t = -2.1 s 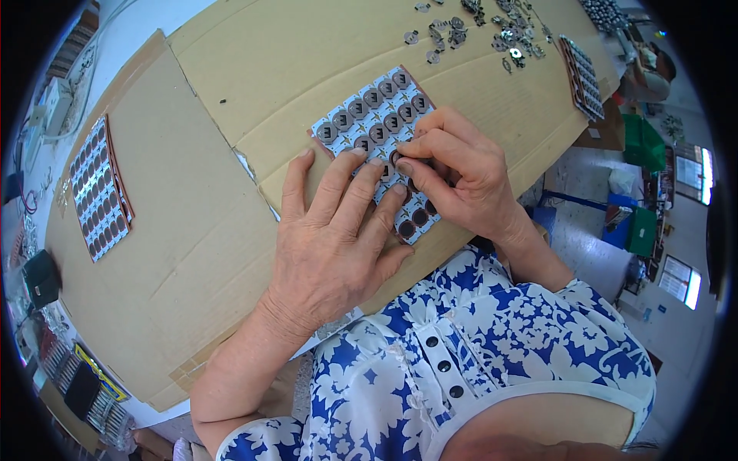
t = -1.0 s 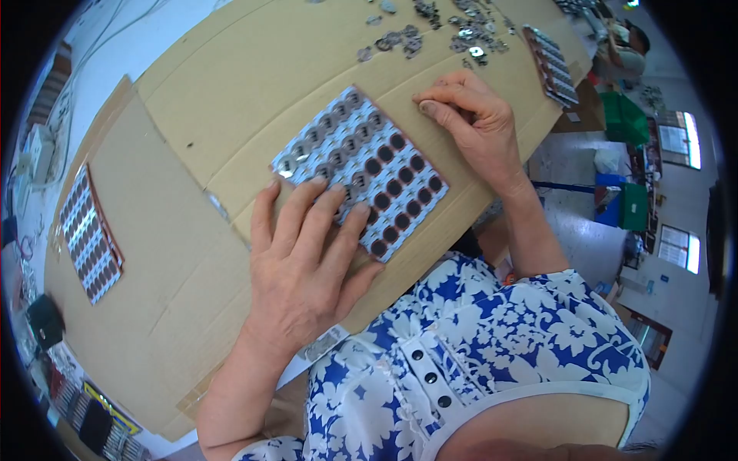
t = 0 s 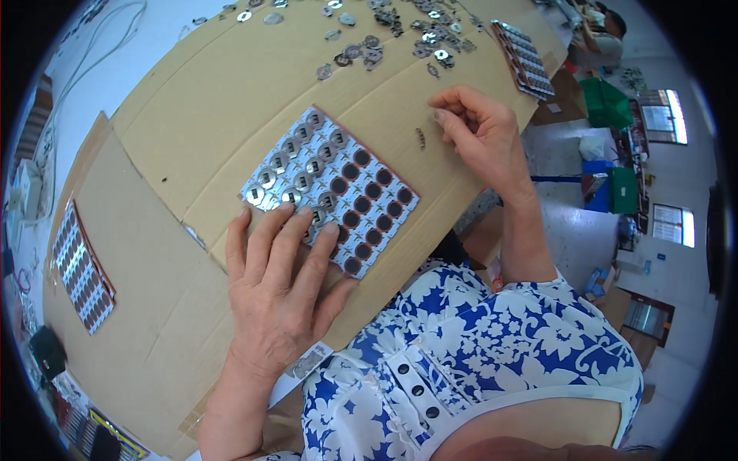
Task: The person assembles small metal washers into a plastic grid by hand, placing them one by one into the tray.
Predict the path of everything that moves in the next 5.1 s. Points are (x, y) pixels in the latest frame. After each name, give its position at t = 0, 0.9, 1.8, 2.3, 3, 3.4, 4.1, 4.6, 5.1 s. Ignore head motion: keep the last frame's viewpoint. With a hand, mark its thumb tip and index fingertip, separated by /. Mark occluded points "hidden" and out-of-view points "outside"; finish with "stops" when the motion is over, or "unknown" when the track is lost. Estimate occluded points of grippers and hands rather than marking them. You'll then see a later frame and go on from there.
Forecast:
small metal washer: (421, 138) (393, 149) (344, 173) (342, 194) (346, 175) (345, 176) (343, 176) (331, 182) (335, 179)
right hand: (439, 121)/(436, 115) (400, 160)/(394, 149) (347, 190)/(337, 175) (351, 203)/(345, 190) (348, 181)/(344, 169) (343, 185)/(340, 173) (346, 181)/(344, 171) (340, 181)/(331, 176) (339, 78)/(329, 73)

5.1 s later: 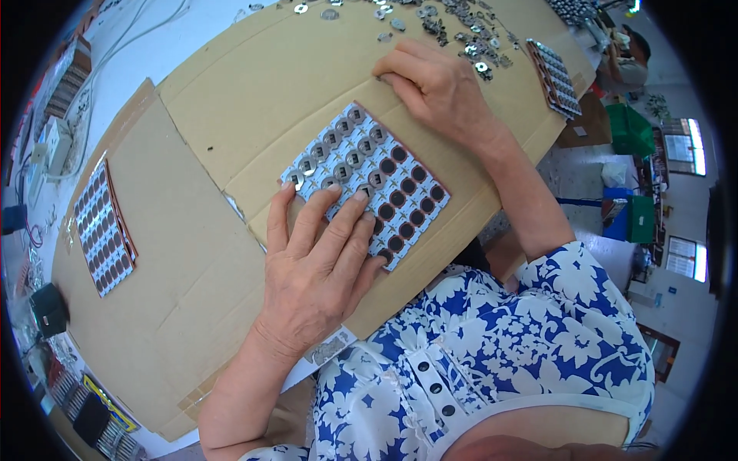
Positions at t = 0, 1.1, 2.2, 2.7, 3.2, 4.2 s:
small metal washer: (378, 76) (382, 164) (388, 168) (353, 144) stops
small metal washer: hidden hidden hidden hidden (418, 111) (397, 151)
left hand: (372, 263)/(366, 220) (365, 263)/(361, 215) (390, 278)/(380, 212) (383, 278)/(370, 213) stops
right hand: (390, 77)/(382, 72) (393, 159)/(366, 136) (402, 170)/(399, 161) (397, 129)/(391, 121) (424, 114)/(414, 110) (399, 153)/(383, 142)

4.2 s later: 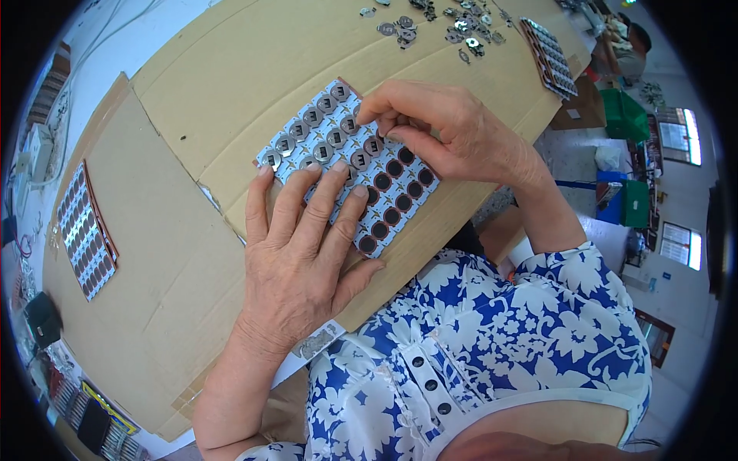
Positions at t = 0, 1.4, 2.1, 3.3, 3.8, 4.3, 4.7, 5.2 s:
light blue grid tray: (348, 166) (323, 149) (321, 152) (322, 146) (315, 151) stops
small metal washer: (386, 130) (346, 109) stops
small metal washer: (386, 29) (386, 29) (386, 29) (322, 201) (321, 199) (320, 207) stops
left hand: (374, 264)/(356, 193) (356, 238)/(330, 168) (289, 204)/(296, 158) (289, 205)/(302, 169) (291, 206)/(303, 168) (289, 210)/(301, 179) stops
right hand: (389, 132)/(371, 120) (399, 47)/(402, 39) (455, 123)/(447, 104) (332, 202)/(325, 195) (331, 206)/(331, 198) (388, 99)/(383, 78) (434, 77)/(430, 69) (432, 74)/(422, 66)

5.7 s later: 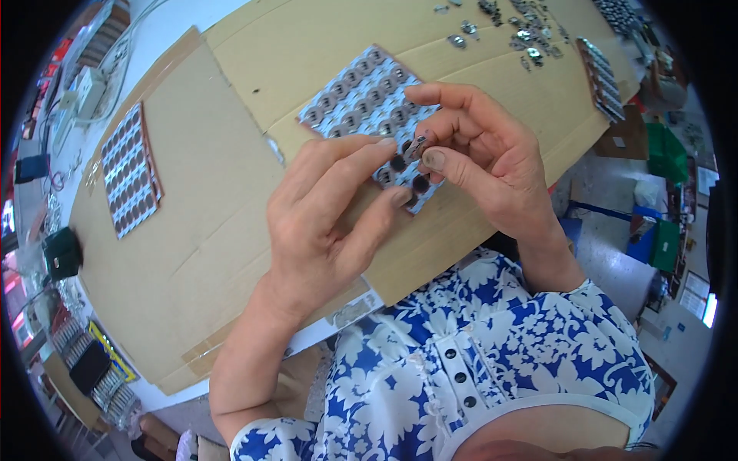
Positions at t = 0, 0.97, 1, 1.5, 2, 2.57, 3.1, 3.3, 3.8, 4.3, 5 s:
small metal washer: (416, 146) (396, 149) (396, 149) (414, 153) (394, 157) (386, 160) (390, 163) stops
small metal washer: hidden (362, 154) (362, 154) (362, 155) (368, 158) (369, 159) (383, 160) (366, 151) (411, 132) (400, 151) (402, 152)
left hand: (384, 191)/(388, 154) (351, 164)/(352, 157) (351, 163)/(353, 157) (353, 165)/(353, 156) (355, 167)/(358, 157) (355, 169)/(357, 154) (363, 169)/(362, 149) (356, 164)/(353, 138) (358, 180)/(358, 143) (381, 199)/(378, 145) (392, 214)/(383, 153)
right hand: (429, 154)/(408, 97) (409, 150)/(396, 139) (409, 152)/(396, 143) (423, 157)/(409, 145) (407, 158)/(399, 152) (401, 159)/(399, 154) (405, 150)/(395, 141) (399, 144)/(383, 135) (414, 138)/(407, 128) (413, 151)/(408, 142) (414, 163)/(414, 155)

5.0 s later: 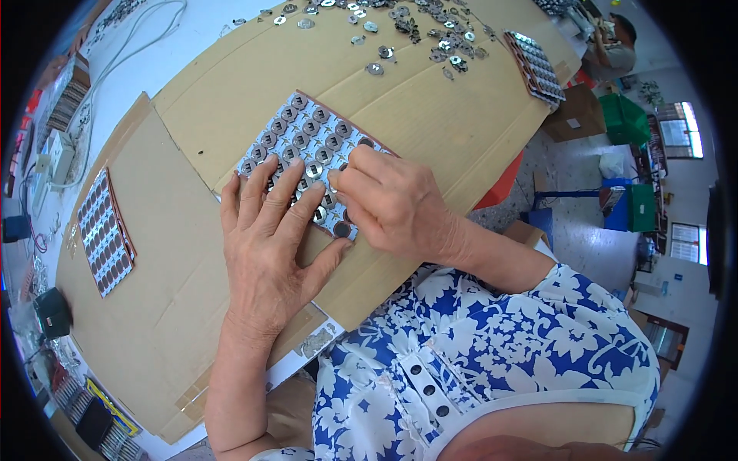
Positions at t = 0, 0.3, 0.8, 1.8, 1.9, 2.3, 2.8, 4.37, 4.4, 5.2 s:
small metal washer: (375, 69) (372, 68) (396, 84) (332, 217) (351, 162) (343, 172) stops
small metal washer: hidden hidden hidden (387, 96) (387, 96) (387, 96) (387, 96) (354, 163) stops
left hand: (337, 244)/(317, 190) (333, 243)/(316, 187) (333, 242)/(316, 188) (318, 224)/(308, 193) (320, 228)/(304, 189) (342, 245)/(337, 201) (343, 249)/(338, 203) (342, 248)/(335, 203) stops
right hand: (349, 193)/(346, 185) (383, 76)/(382, 65) (414, 92)/(415, 85) (346, 208)/(337, 190) (361, 168)/(353, 154) (357, 169)/(349, 161) (355, 176)/(354, 167) (366, 156)/(358, 150) (365, 156)/(357, 150) (380, 100)/(382, 92)

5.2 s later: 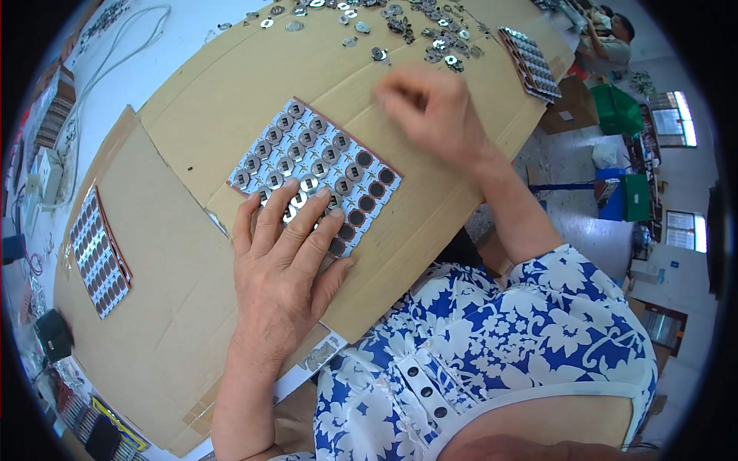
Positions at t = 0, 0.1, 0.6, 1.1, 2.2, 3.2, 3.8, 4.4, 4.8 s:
small metal washer: (378, 54) (374, 54) (401, 103) (408, 114) (362, 158) stops
small metal washer: hidden hidden hidden (392, 95) (392, 95) (397, 96) (381, 183) (340, 241) (339, 244)
left hand: (337, 262)/(334, 217) (337, 262)/(333, 217) (337, 261)/(332, 216) (337, 261)/(334, 216) (341, 261)/(334, 215) (341, 252)/(332, 206) (300, 233)/(310, 197) (309, 235)/(321, 198) (307, 242)/(317, 208)
right hand: (376, 107)/(379, 98) (379, 66)/(381, 56) (407, 106)/(399, 91) (415, 116)/(413, 104) (368, 157)/(364, 151) (402, 106)/(397, 97) (389, 185)/(383, 177) (352, 237)/(346, 232) (385, 106)/(381, 97)

